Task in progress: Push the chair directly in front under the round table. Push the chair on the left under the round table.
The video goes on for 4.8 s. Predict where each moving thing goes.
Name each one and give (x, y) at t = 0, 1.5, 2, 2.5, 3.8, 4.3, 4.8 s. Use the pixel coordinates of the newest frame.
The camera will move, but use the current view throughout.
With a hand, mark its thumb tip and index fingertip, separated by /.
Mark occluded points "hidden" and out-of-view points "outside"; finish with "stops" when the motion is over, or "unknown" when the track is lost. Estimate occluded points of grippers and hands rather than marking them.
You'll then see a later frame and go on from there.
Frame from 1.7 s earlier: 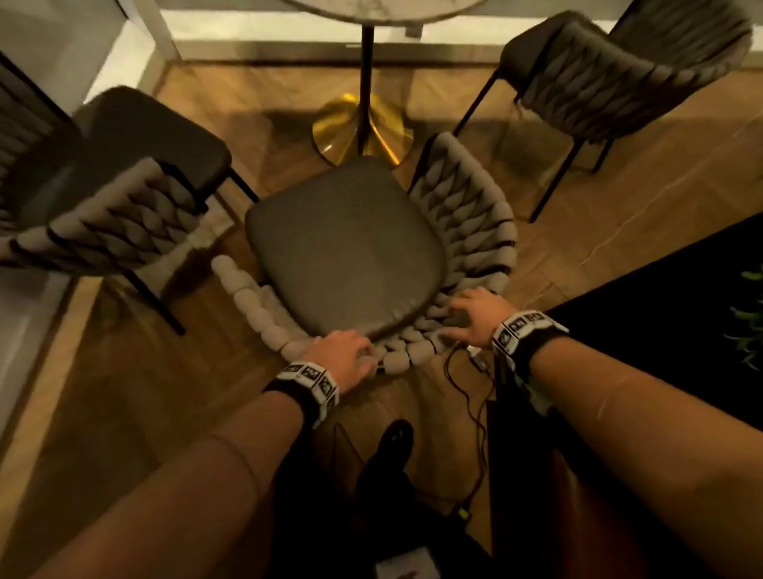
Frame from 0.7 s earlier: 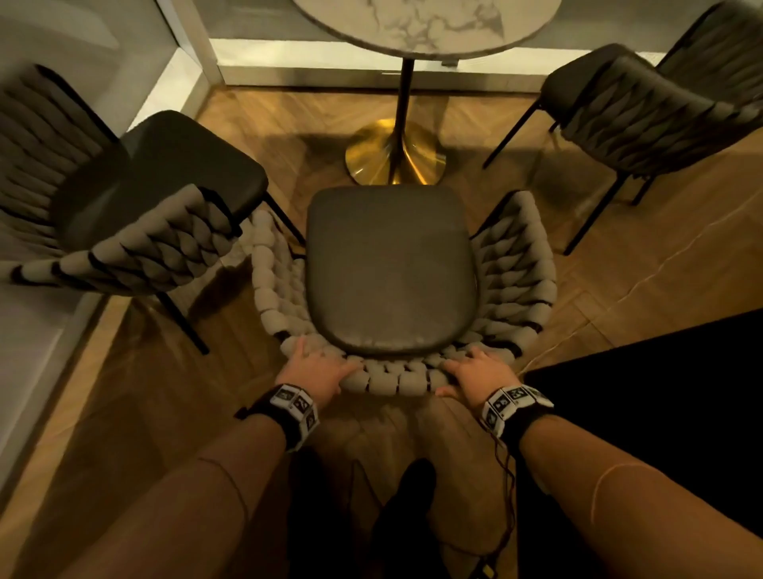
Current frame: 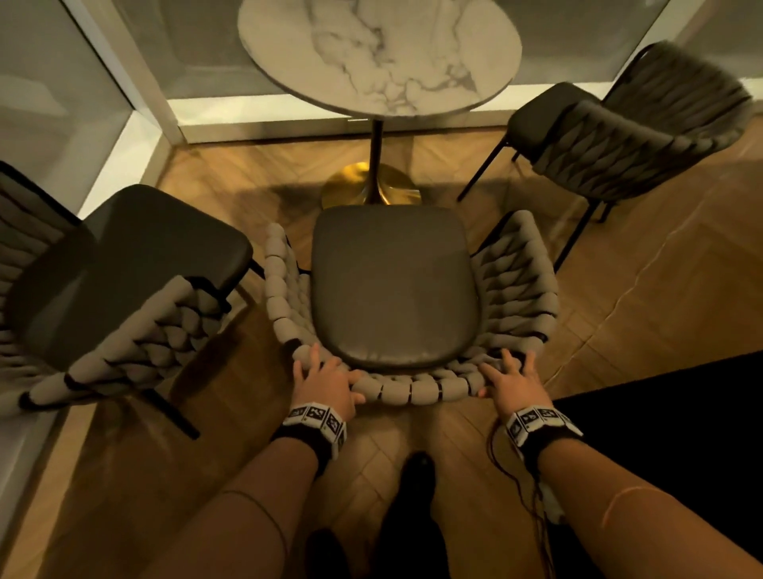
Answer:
gray woven armchair: (401, 301) (405, 232) stops
gray woven armchair: (113, 293) (113, 293) (113, 293) (113, 293) (91, 220) (117, 148) (109, 133)

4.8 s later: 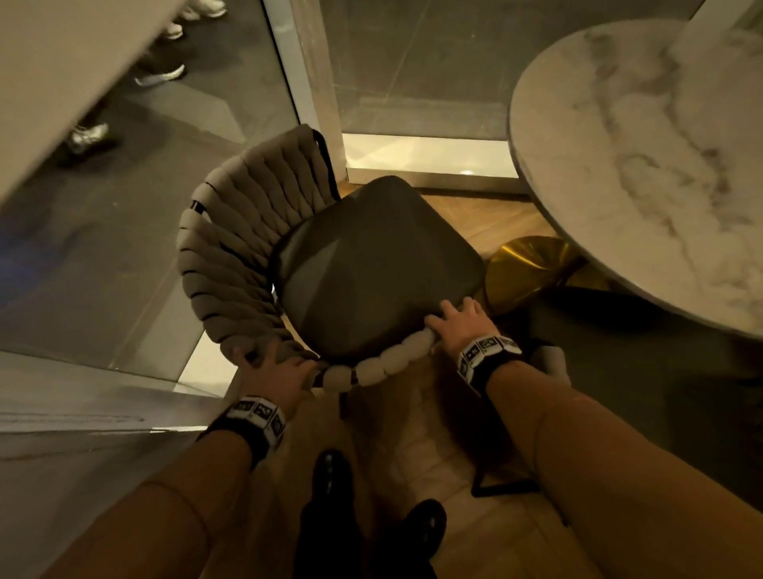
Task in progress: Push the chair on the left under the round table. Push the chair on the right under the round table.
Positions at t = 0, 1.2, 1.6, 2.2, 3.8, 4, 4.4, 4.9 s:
gray woven armchair: (340, 269) (388, 182) (386, 182) (403, 176) hidden hidden hidden hidden
left hand: (325, 390)/(322, 363) (337, 270)/(347, 259) (345, 253)/(347, 239) unknown
right hand: (433, 347)/(427, 320) (412, 275)/(419, 255) (409, 276)/(419, 253) unknown

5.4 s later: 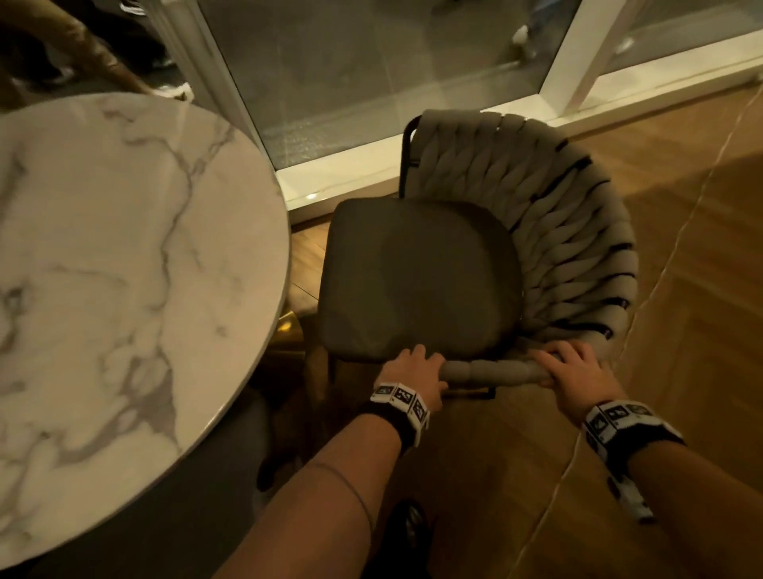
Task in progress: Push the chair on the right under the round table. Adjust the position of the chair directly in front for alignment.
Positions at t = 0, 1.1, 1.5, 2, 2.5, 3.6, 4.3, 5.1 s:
gray woven armchair: (185, 507) (185, 507) (185, 507) (185, 507) (185, 507) (185, 507) outside outside
gray woven armchair: (465, 263) (391, 234) (388, 251) (380, 251) (380, 242) (370, 258) stops
left hand: (445, 385)/(437, 364) (359, 354)/(369, 325) (347, 382)/(353, 355) (341, 385)/(352, 358) (346, 376)/(353, 348) outside outside outside
right hand: (546, 381)/(527, 350) (458, 309)/(458, 275) (439, 350)/(448, 313) (459, 309)/(484, 300) (446, 295)/(477, 286) outside outside outside

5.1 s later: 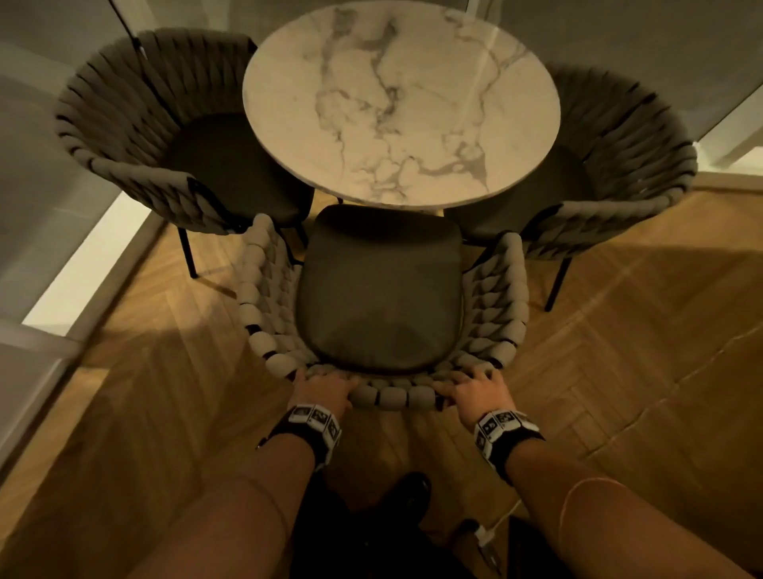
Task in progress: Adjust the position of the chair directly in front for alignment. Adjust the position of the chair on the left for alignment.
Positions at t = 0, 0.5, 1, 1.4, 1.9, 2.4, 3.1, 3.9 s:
gray woven armchair: (197, 155) (197, 155) (197, 155) (197, 155) (197, 155) (197, 155) (202, 133) (213, 125)
right hand: (452, 396)/(431, 376) (453, 395)/(453, 373) unknown

